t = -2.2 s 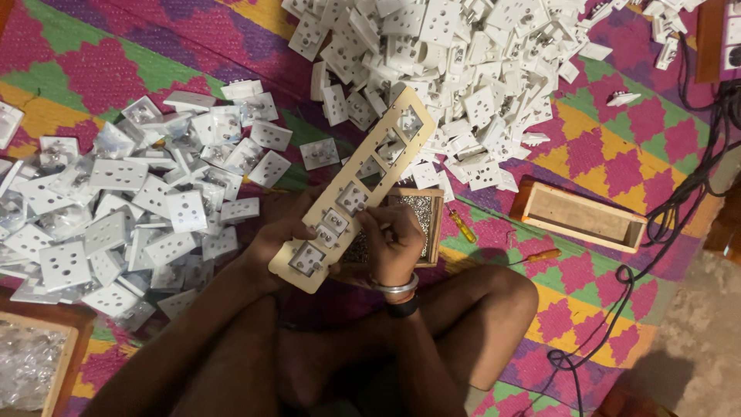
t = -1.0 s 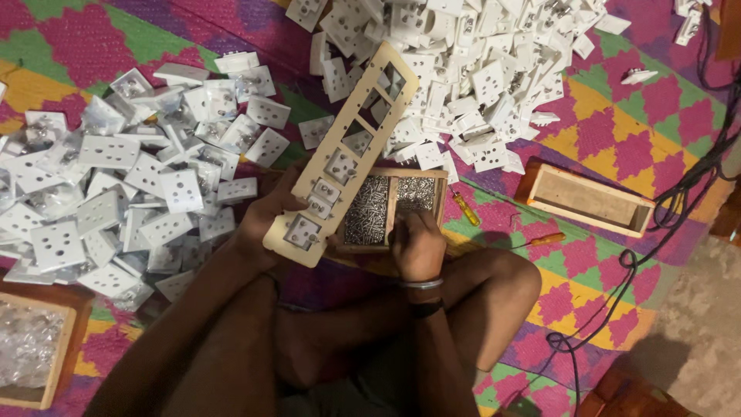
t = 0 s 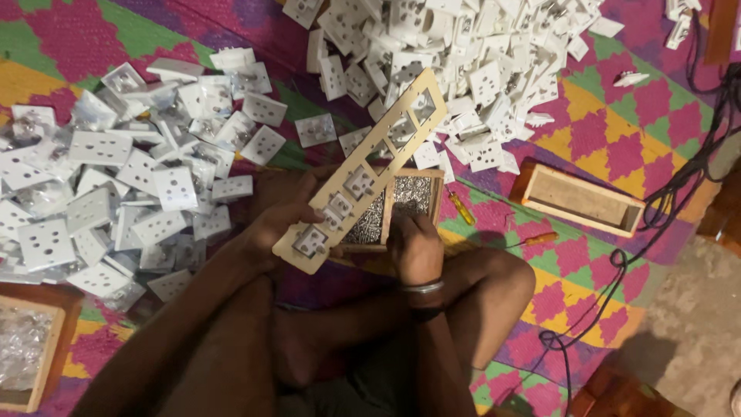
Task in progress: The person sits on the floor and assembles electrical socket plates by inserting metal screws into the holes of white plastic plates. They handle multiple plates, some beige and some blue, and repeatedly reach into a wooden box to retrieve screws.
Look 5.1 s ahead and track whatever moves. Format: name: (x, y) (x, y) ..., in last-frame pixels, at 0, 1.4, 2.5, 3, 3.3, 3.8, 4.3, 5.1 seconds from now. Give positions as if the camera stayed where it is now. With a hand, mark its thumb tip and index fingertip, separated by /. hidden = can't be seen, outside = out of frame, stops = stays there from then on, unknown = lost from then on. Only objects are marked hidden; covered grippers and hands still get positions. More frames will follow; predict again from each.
long blue and beige switchboard plate: (360, 175) (360, 180) (357, 182) (354, 183) (366, 191) (366, 196) (369, 198) (373, 205)
left hand: (318, 217)/(338, 177) (317, 216)/(339, 179) (313, 206)/(338, 182) (310, 210)/(331, 176) (324, 223)/(347, 182) (330, 234)/(348, 193) (337, 239)/(354, 197) (339, 251)/(364, 207)
right hand: (397, 235)/(397, 226) (375, 204)/(380, 198) (373, 234)/(361, 216) (377, 246)/(371, 235) (402, 232)/(401, 216) (398, 234)/(401, 230) (399, 233)/(403, 230) (384, 220)/(383, 213)

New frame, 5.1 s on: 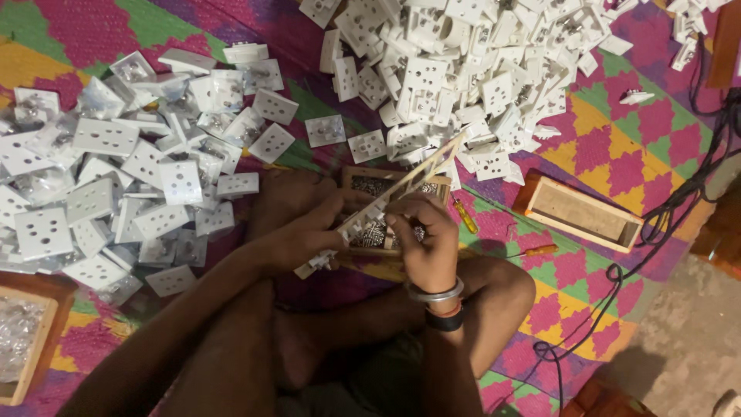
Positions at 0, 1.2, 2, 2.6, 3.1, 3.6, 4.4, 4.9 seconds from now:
long blue and beige switchboard plate: (381, 204) (381, 207) (379, 207) (380, 208) (380, 203) (402, 200) (290, 153) (303, 163)
left hand: (344, 248)/(371, 205) (346, 249)/(374, 205) (351, 242)/(375, 204) (343, 251)/(375, 210) (349, 247)/(381, 202) (340, 258)/(375, 213) (287, 190)/(243, 125) (287, 184)/(275, 127)
right hand: (392, 219)/(392, 212) (387, 214)/(389, 208) (384, 211)/(390, 209) (391, 208)/(390, 208) (396, 199)/(408, 207) (432, 196)/(429, 185) (447, 55)/(479, 40) (371, 177)/(375, 181)

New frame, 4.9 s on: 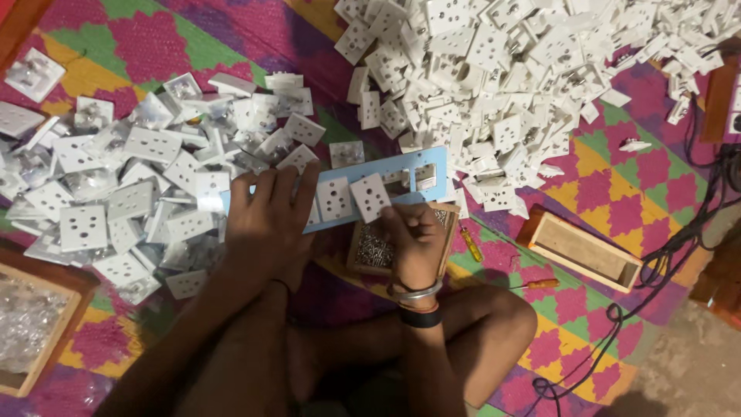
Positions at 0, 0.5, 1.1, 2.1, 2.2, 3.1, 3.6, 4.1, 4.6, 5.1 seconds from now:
long blue and beige switchboard plate: (330, 196) (340, 204) (342, 202) (341, 204) (345, 198) (339, 204) stops
left hand: (313, 214)/(309, 164) (325, 219)/(316, 171) (345, 221)/(318, 174) (341, 223)/(322, 172) (338, 226)/(321, 175) (332, 236)/(314, 182) (335, 234)/(316, 179) (328, 241)/(314, 184) (334, 235)/(314, 183) (337, 233)/(315, 185)
right hand: (388, 212)/(390, 216) (376, 218)/(385, 208) (437, 251)/(447, 251) (440, 245)/(445, 254) (442, 245)/(446, 255) (448, 245)/(454, 249) (431, 256)/(440, 219) (419, 255)/(434, 218) (420, 269)/(436, 235) (445, 263)/(470, 249)

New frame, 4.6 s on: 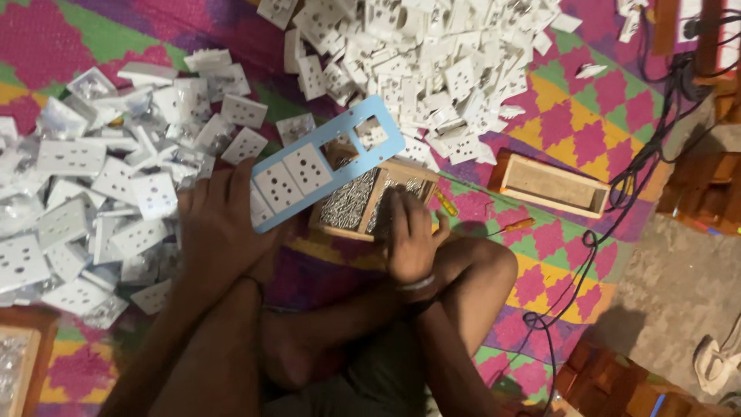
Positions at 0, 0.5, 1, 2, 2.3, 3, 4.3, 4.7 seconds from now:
two-compartment wooden box of screws: (373, 200) (373, 200) (369, 203) (366, 207) (362, 214) (369, 202) (371, 209) (367, 202)
right hand: (387, 231)/(397, 194) (412, 221)/(434, 202) (410, 223)/(418, 210) (422, 203)/(409, 209) (423, 202)/(415, 198) (423, 191)/(419, 188) (428, 190)/(423, 180) (420, 185)/(421, 185)

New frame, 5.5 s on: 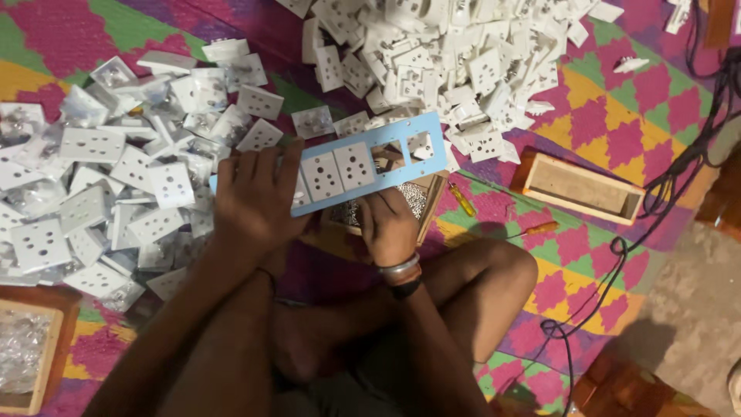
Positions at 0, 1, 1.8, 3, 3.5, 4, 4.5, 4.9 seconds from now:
long blue and beige switchboard plate: (328, 174) (321, 178) (323, 175) (319, 181) (323, 186) (320, 185) (319, 182) (330, 196)
white five-pin socket: (354, 166) (352, 169) (354, 166) (351, 172) (353, 180) (351, 180) (350, 174) (359, 189)
left hand: (319, 190)/(295, 138) (301, 200)/(292, 143) (311, 206)/(289, 149) (299, 208)/(290, 146) (299, 209)/(294, 148) (300, 206)/(296, 151) (301, 207)/(291, 152) (315, 228)/(316, 165)
right hand: (361, 198)/(361, 190) (369, 195)/(364, 189) (368, 184)/(372, 198) (383, 209)/(380, 199) (365, 169)/(363, 165) (356, 171)/(358, 170) (372, 163)/(385, 177) (421, 190)/(412, 186)

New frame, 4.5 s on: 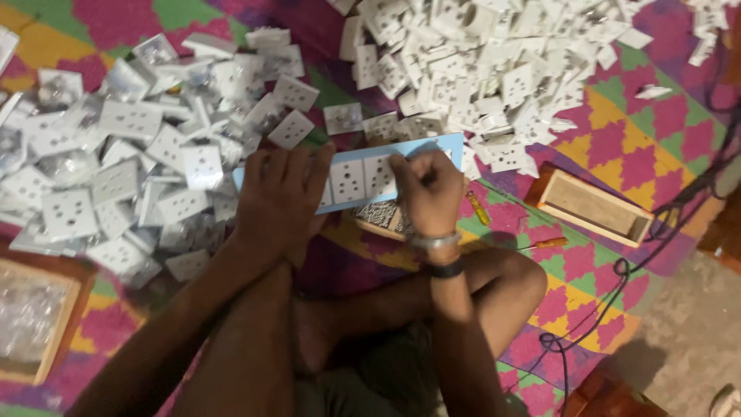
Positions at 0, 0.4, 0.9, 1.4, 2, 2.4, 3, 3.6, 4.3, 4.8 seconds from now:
long blue and beige switchboard plate: (348, 180) (356, 194) (410, 178) (387, 155) (380, 163) (379, 167) (385, 174) (378, 181) stops
white five-pin socket: (380, 175) (387, 190) (427, 168) (402, 146) (397, 151) (396, 155) (405, 162) (402, 164) stops
left hand: (328, 202)/(326, 148) (339, 225)/(349, 163) (378, 222)/(427, 182) (352, 187)/(383, 124) (351, 184)/(377, 135) (351, 187)/(379, 137) (354, 193)/(384, 147) (352, 187)/(385, 148) stops
right hand: (398, 166)/(410, 180) (445, 197)/(436, 192) (495, 197)/(480, 190) (413, 220)/(416, 215) (416, 227)/(426, 213) (416, 221)/(421, 223) (418, 181)/(414, 177) (421, 187)/(428, 184) (419, 179)/(422, 177) (418, 184)/(424, 178)

